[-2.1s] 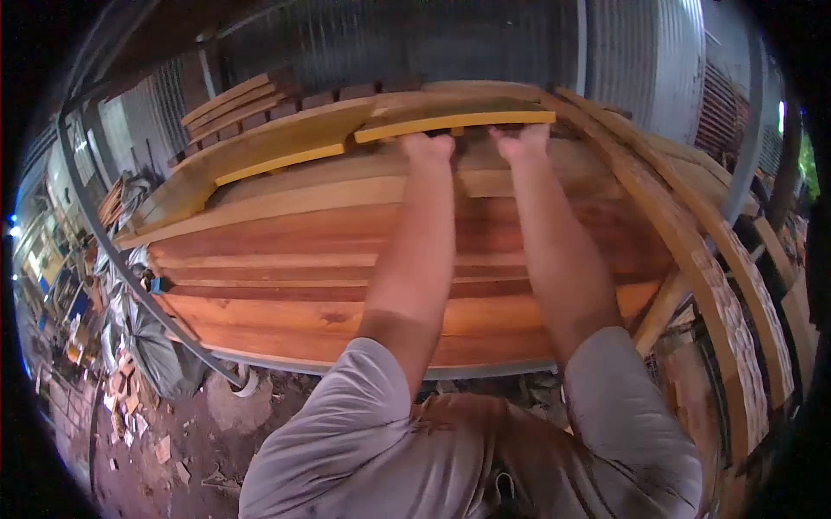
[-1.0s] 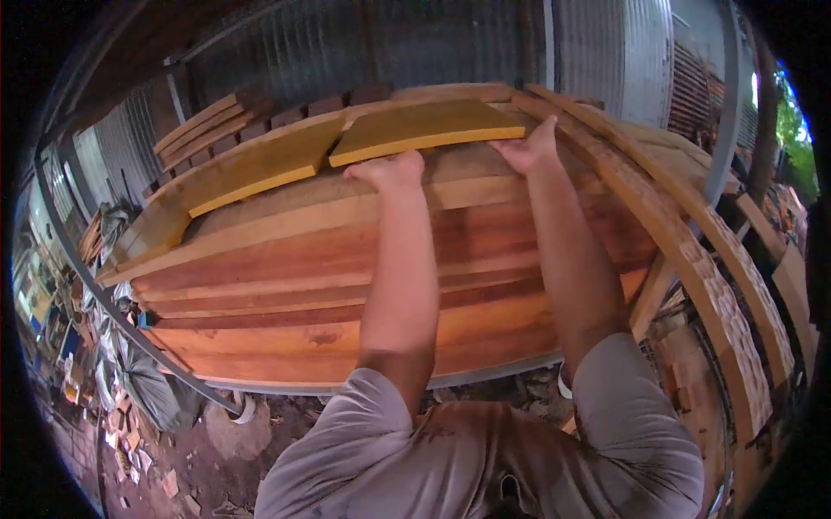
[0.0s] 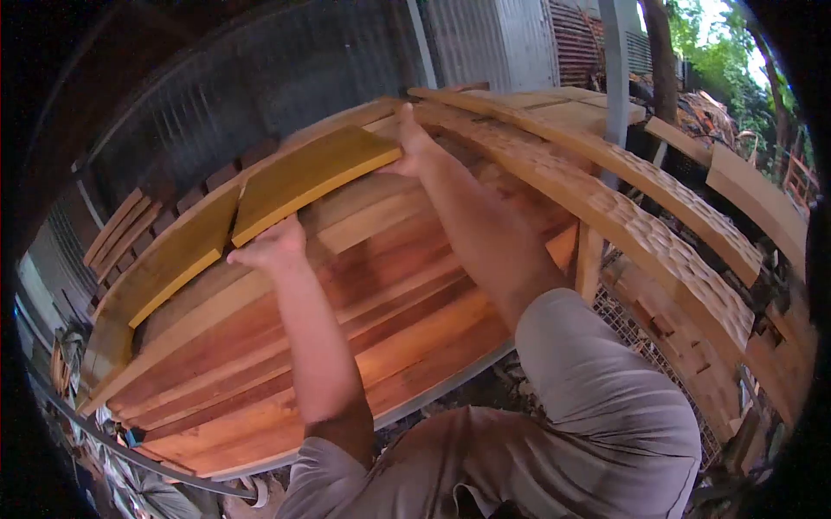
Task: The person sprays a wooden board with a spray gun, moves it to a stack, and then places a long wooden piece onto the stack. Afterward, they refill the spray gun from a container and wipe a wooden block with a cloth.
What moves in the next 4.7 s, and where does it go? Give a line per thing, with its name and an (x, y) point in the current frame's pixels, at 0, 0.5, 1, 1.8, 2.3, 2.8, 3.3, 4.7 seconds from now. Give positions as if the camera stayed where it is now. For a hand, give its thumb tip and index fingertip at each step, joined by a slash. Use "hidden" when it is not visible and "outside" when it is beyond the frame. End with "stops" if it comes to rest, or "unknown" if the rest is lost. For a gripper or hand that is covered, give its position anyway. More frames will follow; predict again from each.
long dimpled wooden plank: (623, 223) (623, 223) (623, 223) (623, 223) (542, 170) (521, 164) (552, 205) outside
left hand: (224, 262)/(241, 198) (276, 295)/(330, 242) (418, 286)/(467, 288) (476, 169)/(506, 169) (462, 152)/(499, 128) (459, 141)/(491, 125) (470, 219)/(545, 181) unknown
right hand: (405, 104)/(376, 125) (442, 156)/(445, 124) (537, 354)/(538, 349) (685, 333)/(688, 252) (701, 316)/(694, 239) (686, 359)/(706, 256) outside outside

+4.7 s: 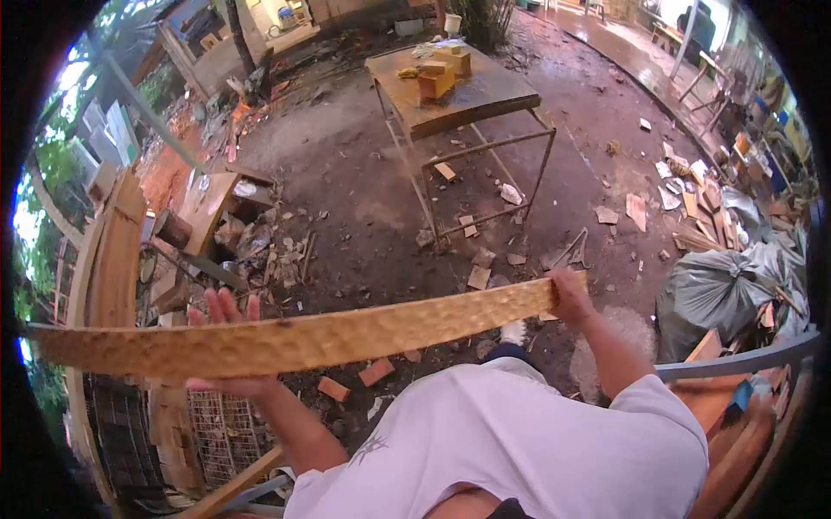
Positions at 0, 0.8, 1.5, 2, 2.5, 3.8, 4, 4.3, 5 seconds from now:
long dimpled wooden plank: (318, 341) (552, 128) (602, 78) (609, 61) (557, 58) (458, 47) (452, 53) (449, 57) (445, 61)
left hand: (191, 390)/(192, 306) (508, 101)/(529, 88) (556, 41)/(570, 37) (592, 37)/(597, 30) (540, 44)/(541, 33) (467, 39)/(451, 49) (463, 47)/(449, 53) stops
right hand: (548, 305)/(548, 278) (651, 176)/(649, 155) (671, 122)/(671, 110) (678, 93)/(676, 85) (624, 64)/(619, 51) (493, 24)/(485, 17) (488, 24)/(480, 17) (483, 22)/(475, 16) (477, 27)/(467, 20)

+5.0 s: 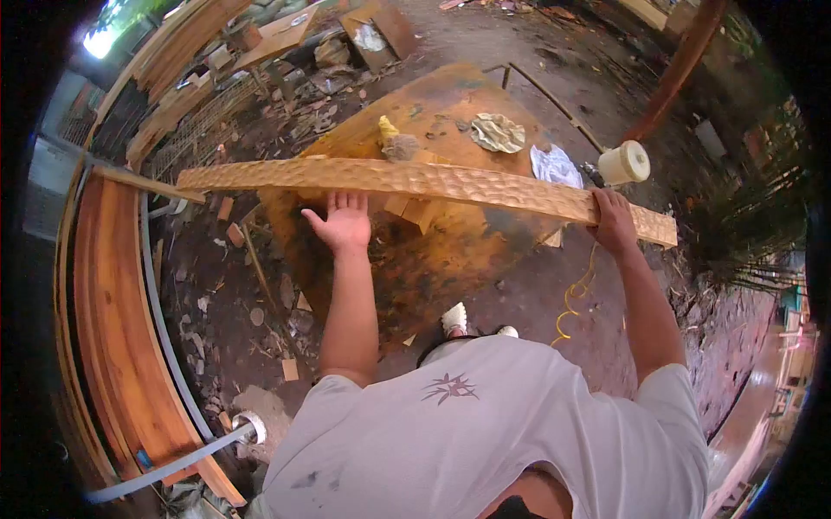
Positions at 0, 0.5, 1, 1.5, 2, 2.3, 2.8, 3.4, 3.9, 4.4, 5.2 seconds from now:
long dimpled wooden plank: (422, 179) (481, 192) (481, 192) (481, 192) (481, 192) (481, 192) (481, 192) hidden hidden hidden hidden
spray gun with cream cup: (618, 167) (618, 167) (618, 167) (601, 165) (666, 172) (712, 213) (732, 390) outside outside outside hidden
left hand: (302, 210)/(335, 184) (359, 220)/(382, 214) (487, 252)/(484, 247) (465, 387)/(453, 380) (465, 385)/(448, 376) (466, 344)/(453, 332) (566, 330)/(566, 316) (664, 495)/(666, 492) outside outside unknown
right hand: (593, 222)/(596, 191) (605, 277)/(616, 264) (612, 212)/(608, 205) (598, 205)/(589, 204) (637, 216)/(630, 211) (674, 250)/(672, 252) (677, 405)/(675, 407) outside outside outside outside

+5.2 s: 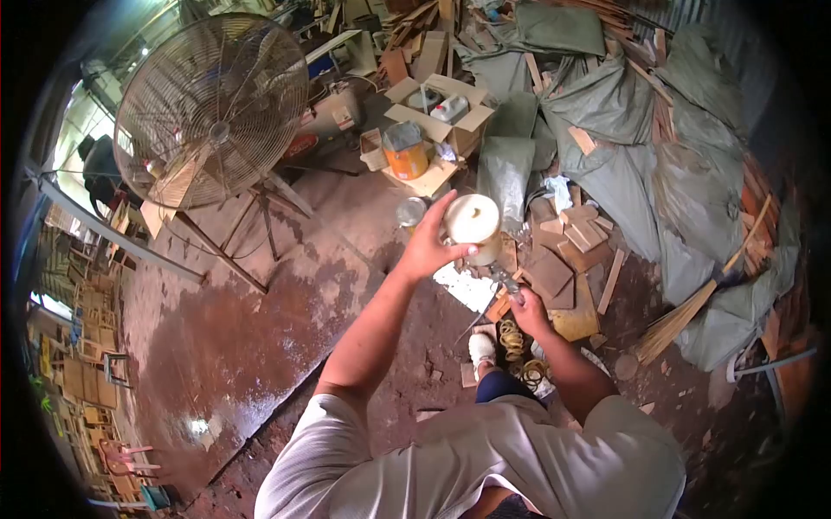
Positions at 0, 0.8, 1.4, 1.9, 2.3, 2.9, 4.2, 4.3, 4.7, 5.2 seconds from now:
spray gun with cream cup: (479, 239) (377, 137) (356, 120) (356, 123) (353, 125) (356, 116) (366, 119) (368, 117) (391, 89) (427, 95)
can lid with gray sheet: (403, 135) (403, 135) (402, 144) (401, 146) (402, 143) (401, 141) (445, 108) stops
left hand: (476, 252)/(452, 193) (385, 135)/(367, 126) (370, 117)/(348, 122) (370, 121)/(347, 126) (368, 123)/(345, 128) (371, 113)/(350, 119) (381, 119)/(361, 121) (383, 118)/(363, 118) (403, 84)/(387, 81) (416, 42)/(403, 23)
right hand: (510, 298)/(516, 293) (415, 162)/(421, 158) (418, 125)/(418, 128) (415, 125)/(418, 129) (415, 121)/(417, 122) (411, 118)/(413, 118) (456, 92)/(459, 92) (434, 94)/(436, 91) (429, 109)/(416, 111) (457, 123)/(458, 124)

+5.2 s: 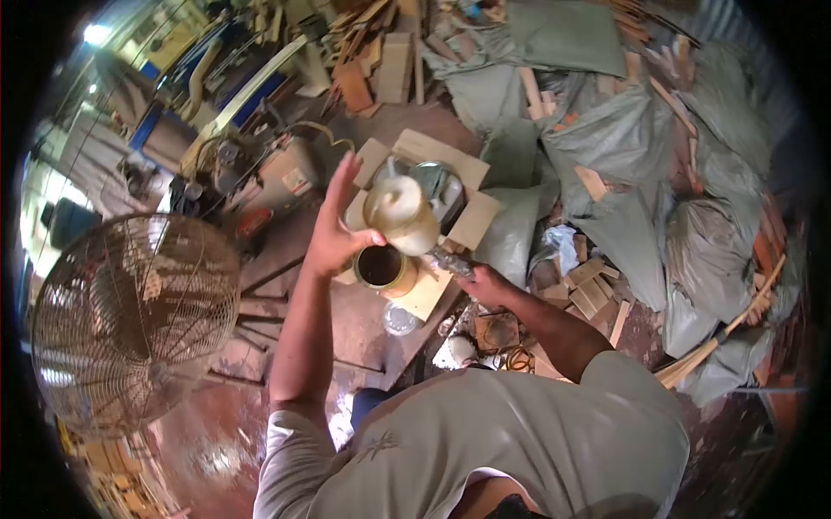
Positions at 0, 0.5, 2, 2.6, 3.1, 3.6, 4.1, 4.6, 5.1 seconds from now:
spray gun with cream cup: (409, 226) (458, 225) (297, 285) (310, 313) (314, 393) (438, 429) (437, 275) (454, 174) (464, 172)
can lid with gray sheet: (430, 180) (430, 180) (430, 185) (378, 266) (376, 253) stops
left hand: (388, 244)/(349, 157) (453, 234)/(460, 175) (325, 315)/(297, 304) (339, 338)/(307, 321) (344, 386)/(323, 352) (441, 447)/(440, 405) (454, 336)/(441, 290) (451, 219)/(453, 192) (453, 212)/(457, 189)
right hand: (459, 282)/(460, 273) (464, 287)/(465, 279) (447, 185)/(452, 189) (397, 256)/(403, 258) (414, 377)/(417, 361) (448, 439)/(460, 425) (425, 317)/(434, 304) (438, 227)/(452, 217) (434, 245)/(447, 232)

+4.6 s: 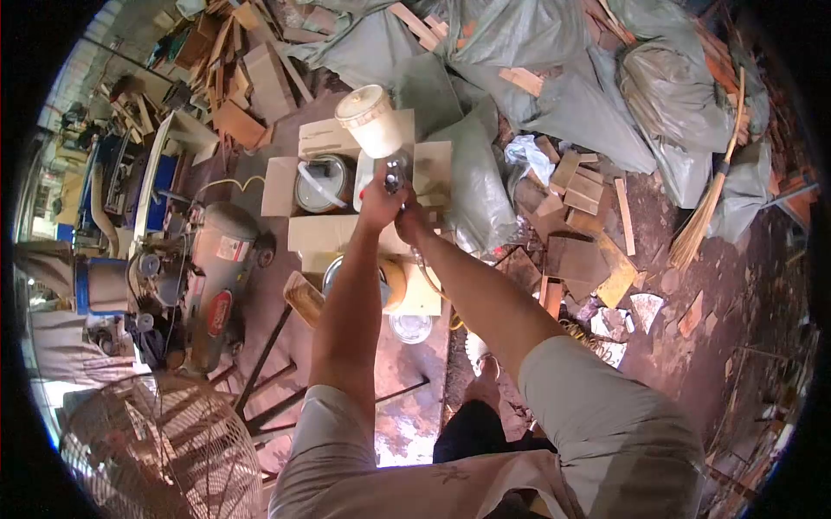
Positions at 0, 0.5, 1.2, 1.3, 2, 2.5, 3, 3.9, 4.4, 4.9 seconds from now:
spray gun with cream cup: (377, 135) (388, 127) (422, 151) (422, 151) hidden hidden hidden hidden hidden hidden
left hand: (404, 190)/(388, 158) (402, 181)/(390, 153) (523, 283)/(521, 245) (570, 328)/(576, 299) (724, 407)/(725, 398) unknown
right hand: (394, 208)/(404, 187) (402, 231)/(408, 208) (637, 410)/(655, 400) (646, 432)/(663, 424) outside outside unknown

